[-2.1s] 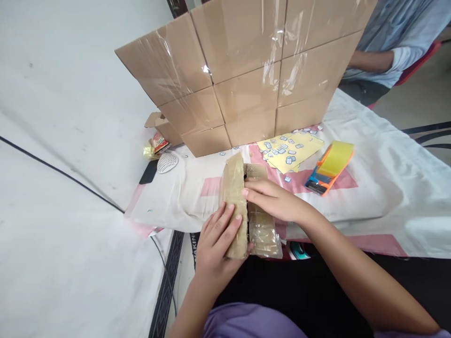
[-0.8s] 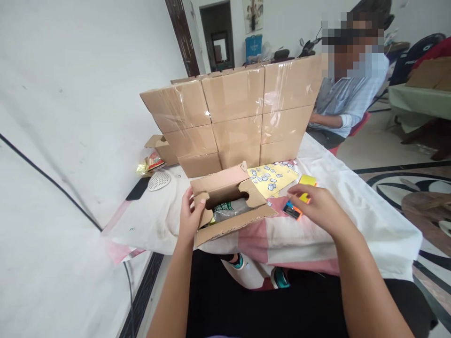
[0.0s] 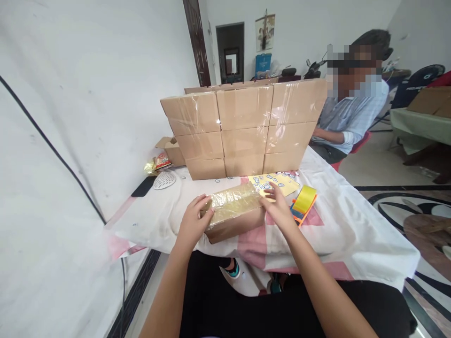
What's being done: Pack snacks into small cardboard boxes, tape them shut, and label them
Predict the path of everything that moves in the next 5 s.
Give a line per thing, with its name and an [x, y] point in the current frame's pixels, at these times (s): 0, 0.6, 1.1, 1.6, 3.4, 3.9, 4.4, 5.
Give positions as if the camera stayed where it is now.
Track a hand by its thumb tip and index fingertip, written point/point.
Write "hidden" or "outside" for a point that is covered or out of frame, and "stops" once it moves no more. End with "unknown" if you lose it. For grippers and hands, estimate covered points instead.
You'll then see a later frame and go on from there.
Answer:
orange and blue tape dispenser with yellow roll: [303, 206] [305, 209] [293, 205] [297, 211] hidden [306, 216] [301, 217] [301, 217]
left hand: [213, 208]/[212, 198] [213, 205]/[217, 206] [204, 202]/[209, 202] [244, 221]/[242, 202] [161, 199]/[162, 205] [206, 209]/[210, 207] [219, 217]/[226, 214] [239, 259]/[248, 256]
right hand: [262, 195]/[269, 183] [320, 194]/[325, 193] [294, 194]/[298, 196] [291, 194]/[293, 200] unknown

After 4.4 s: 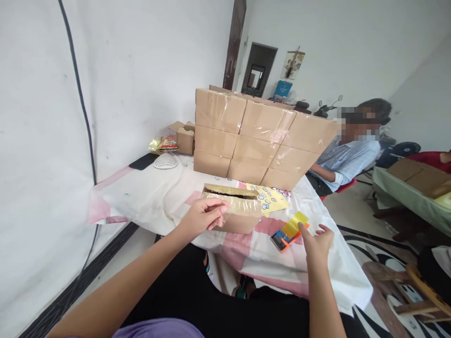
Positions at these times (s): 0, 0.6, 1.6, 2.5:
left hand: [229, 206]/[231, 207] [230, 251]/[238, 251] [194, 246]/[206, 241] [227, 233]/[236, 214]
right hand: [299, 223]/[314, 223] [235, 247]/[237, 247] [231, 189]/[235, 194] [241, 185]/[249, 183]

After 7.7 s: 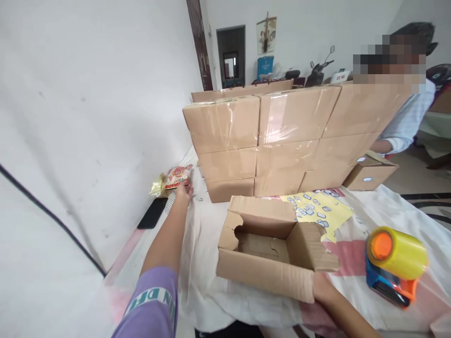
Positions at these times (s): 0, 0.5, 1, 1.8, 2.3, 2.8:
small plain cardboard box: [271, 249] [265, 246] [268, 258] [269, 260] [283, 261] [292, 260]
red and white snack packet: [179, 177] [165, 200] [297, 260] [293, 268] [314, 260] [314, 260]
left hand: [185, 175]/[186, 177] [142, 183]/[137, 176] [238, 223]/[233, 211] [259, 247]/[255, 240] [264, 265]/[257, 269] [267, 263]/[258, 252]
right hand: [288, 276]/[285, 273] [286, 277]/[280, 264] [293, 290]/[289, 249] [292, 286]/[288, 248] [307, 282]/[305, 245] [321, 288]/[317, 245]

